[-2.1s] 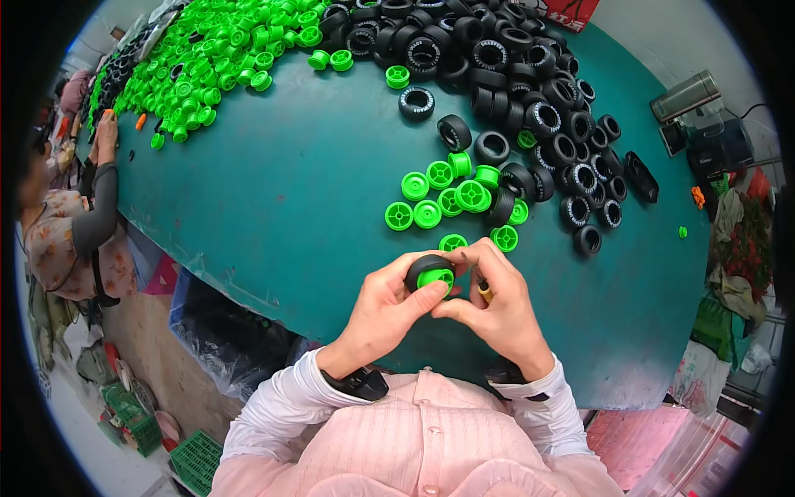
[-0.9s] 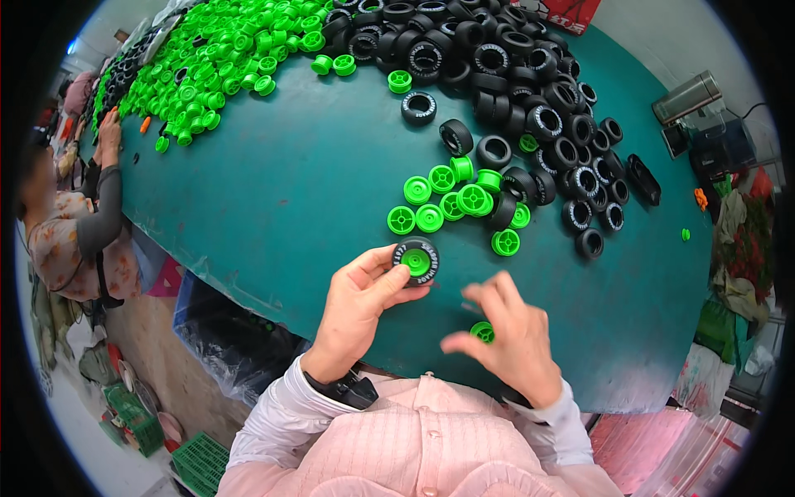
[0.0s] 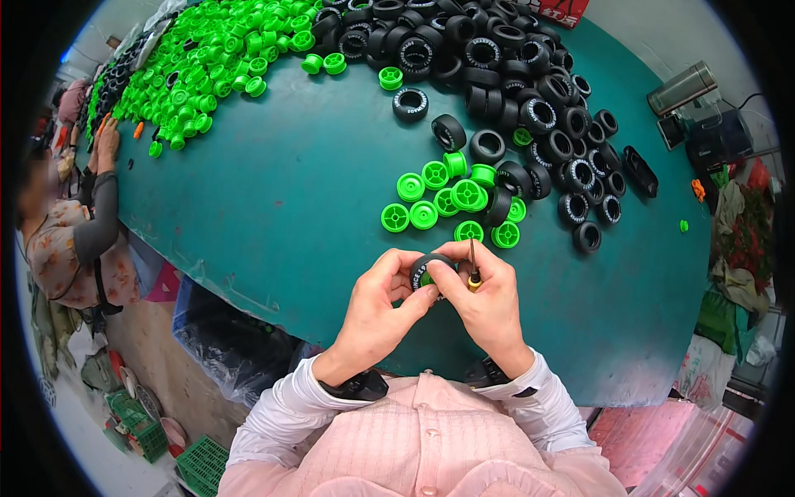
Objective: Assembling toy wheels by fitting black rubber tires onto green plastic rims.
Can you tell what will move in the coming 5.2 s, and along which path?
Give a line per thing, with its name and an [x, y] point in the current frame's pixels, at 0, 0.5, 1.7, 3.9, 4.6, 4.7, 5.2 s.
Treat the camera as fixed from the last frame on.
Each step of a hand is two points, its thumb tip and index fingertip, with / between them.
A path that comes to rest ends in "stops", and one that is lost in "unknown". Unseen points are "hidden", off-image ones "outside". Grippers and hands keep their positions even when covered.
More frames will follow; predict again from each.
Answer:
left hand: [434, 289]/[429, 264] [433, 286]/[431, 262] [420, 266]/[431, 255] [426, 260]/[439, 254] [424, 255]/[430, 247] [426, 255]/[432, 247] [427, 262]/[431, 251]
right hand: [433, 268]/[440, 262] [436, 264]/[437, 255] [439, 274]/[449, 264] [440, 270]/[454, 256] [441, 260]/[444, 253] [446, 263]/[448, 253] [447, 258]/[453, 252]

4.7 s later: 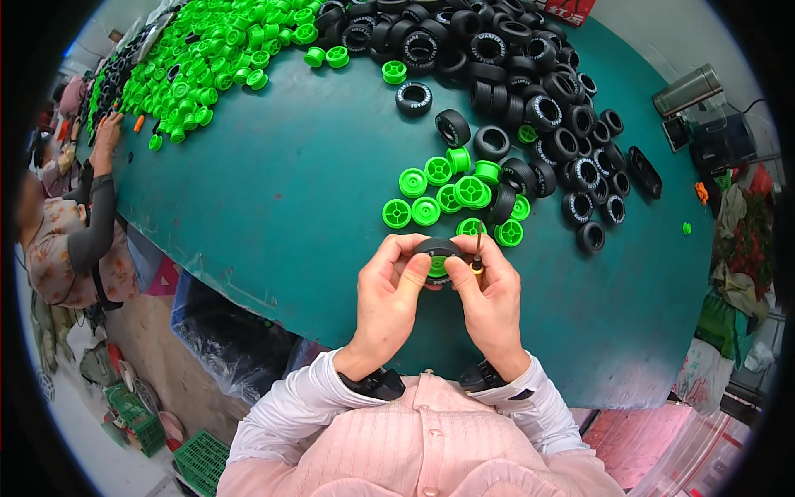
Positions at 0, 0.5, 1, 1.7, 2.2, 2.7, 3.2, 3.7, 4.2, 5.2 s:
left hand: [427, 251]/[433, 244] [428, 259]/[432, 248] [428, 260]/[435, 246] [435, 264]/[437, 250] [440, 270]/[439, 255] [435, 263]/[435, 249] [434, 258]/[438, 244] [433, 260]/[436, 247] [436, 267]/[438, 249] [427, 253]/[434, 244]

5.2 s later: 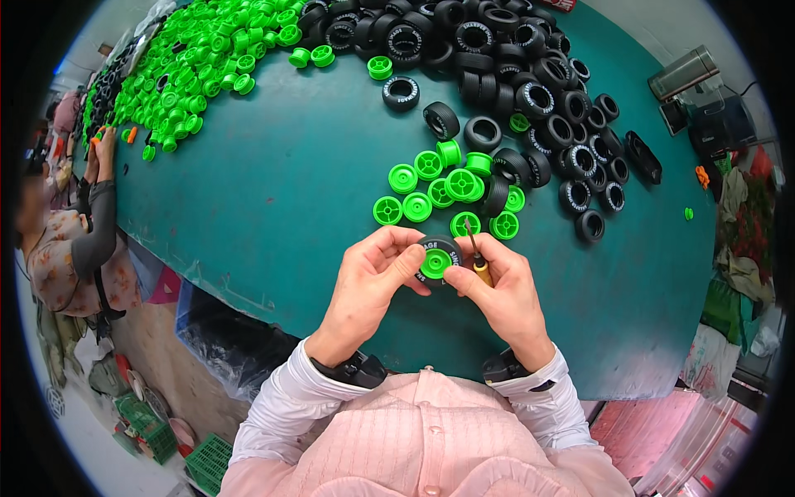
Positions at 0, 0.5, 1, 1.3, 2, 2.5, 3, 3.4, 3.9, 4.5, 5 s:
toy wheel with black tire on green rim: [436, 261] [435, 269] [445, 257] [445, 264] [437, 260] [415, 238] stops
small yellow-handled screwdriver: [479, 262] [475, 261] [489, 254] [487, 255] [481, 276] [449, 250] [440, 252] [469, 300] [474, 294] [435, 244] [434, 247]
left hand: [420, 250]/[428, 240] [432, 258]/[439, 244] [429, 255]/[441, 245] [425, 255]/[442, 248] [438, 263]/[444, 224] [408, 234]/[415, 207] [423, 243]/[415, 206] [424, 250]/[416, 212] stops
right hand: [446, 271]/[450, 254] [447, 264]/[453, 259] [456, 257]/[461, 244] [456, 260]/[458, 248] [442, 275]/[445, 258] [448, 261]/[447, 253] [440, 262]/[441, 264] [447, 258]/[432, 282] [444, 258]/[438, 277] [440, 248]/[448, 249] [437, 259]/[439, 274]

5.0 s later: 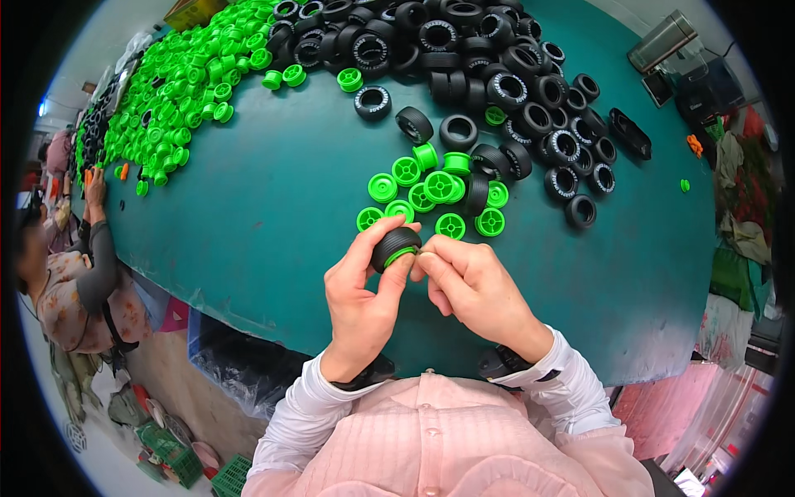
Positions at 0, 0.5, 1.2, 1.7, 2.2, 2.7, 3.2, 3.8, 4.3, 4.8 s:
right hand: [422, 265]/[427, 279] [420, 262]/[435, 273] [424, 255]/[436, 262] [432, 256]/[434, 252] [429, 262]/[421, 228] [425, 255]/[420, 223] [426, 256]/[421, 221] [427, 255]/[412, 222] [425, 256]/[418, 225] [425, 252]/[425, 221]

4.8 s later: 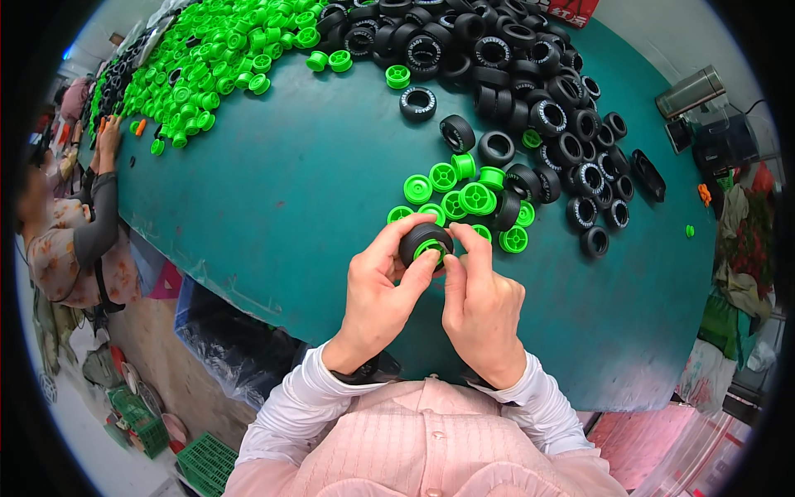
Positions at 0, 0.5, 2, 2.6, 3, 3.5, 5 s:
toy wheel with black tire on green rim: [426, 247] [418, 248] [425, 255] [424, 246] [410, 236] [417, 245] [433, 266]
small yellow-handled screwdriver: [443, 257] [446, 258] hidden hidden hidden hidden [491, 271]
left hand: [436, 258]/[434, 219] [425, 251]/[423, 219] [437, 268]/[439, 229] [436, 252]/[435, 217] [418, 239]/[416, 202] [432, 250]/[423, 210] [415, 255]/[432, 241]
right hand: [451, 258]/[456, 228] [449, 267]/[453, 234] [453, 267]/[451, 233] [451, 258]/[455, 236] [466, 266]/[470, 232] [445, 260]/[447, 239] [453, 262]/[455, 258]

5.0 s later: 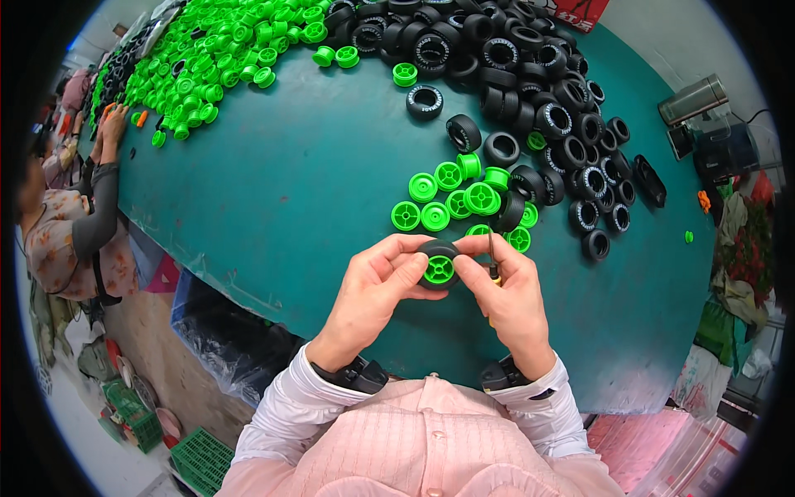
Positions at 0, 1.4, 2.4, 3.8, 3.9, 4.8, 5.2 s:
small yellow-handled screwdriver: [494, 271] [489, 276] [486, 276] [470, 278] [477, 276] [478, 306] [480, 303]
left hand: [420, 254]/[436, 240] [435, 262]/[439, 249] [436, 259]/[441, 249] [428, 247]/[436, 244] [431, 251]/[442, 241] [423, 258]/[437, 235] [426, 254]/[436, 239]
right hand: [457, 261]/[460, 257] [447, 269]/[458, 259] [443, 268]/[454, 258] [437, 263]/[442, 273] [440, 261]/[445, 272] [455, 261]/[445, 272] [454, 265]/[451, 249]

